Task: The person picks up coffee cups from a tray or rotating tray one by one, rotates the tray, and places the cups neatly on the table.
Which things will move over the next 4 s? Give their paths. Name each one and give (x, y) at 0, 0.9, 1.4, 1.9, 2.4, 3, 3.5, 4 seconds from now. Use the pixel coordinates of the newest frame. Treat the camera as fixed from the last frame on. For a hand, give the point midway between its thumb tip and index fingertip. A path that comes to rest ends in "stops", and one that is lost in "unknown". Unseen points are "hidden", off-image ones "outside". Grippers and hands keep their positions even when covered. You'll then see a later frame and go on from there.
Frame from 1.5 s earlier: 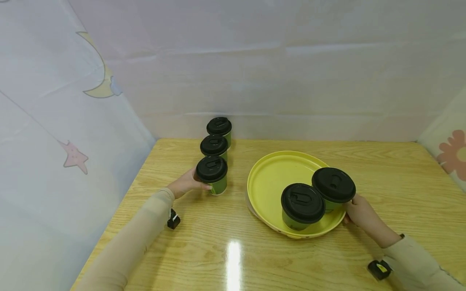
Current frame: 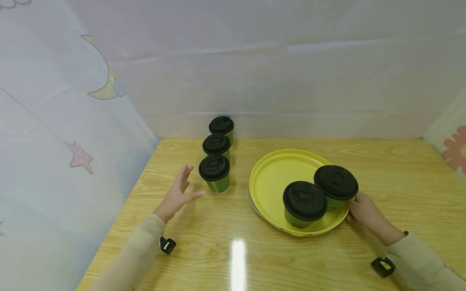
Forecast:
left hand: (198, 177) (210, 166) (233, 167) (250, 176) (258, 184) (261, 187) stops

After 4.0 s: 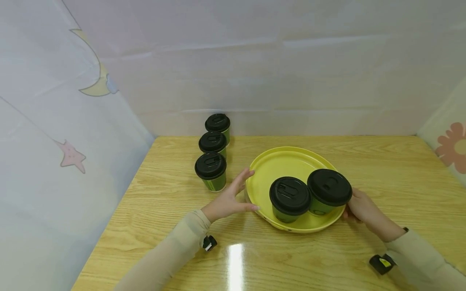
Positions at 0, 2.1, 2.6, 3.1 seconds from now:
green coffee cup with black lid: (289, 200) (289, 200) (289, 200) (275, 191)
left hand: (258, 186) (261, 189) (266, 188) (270, 188)

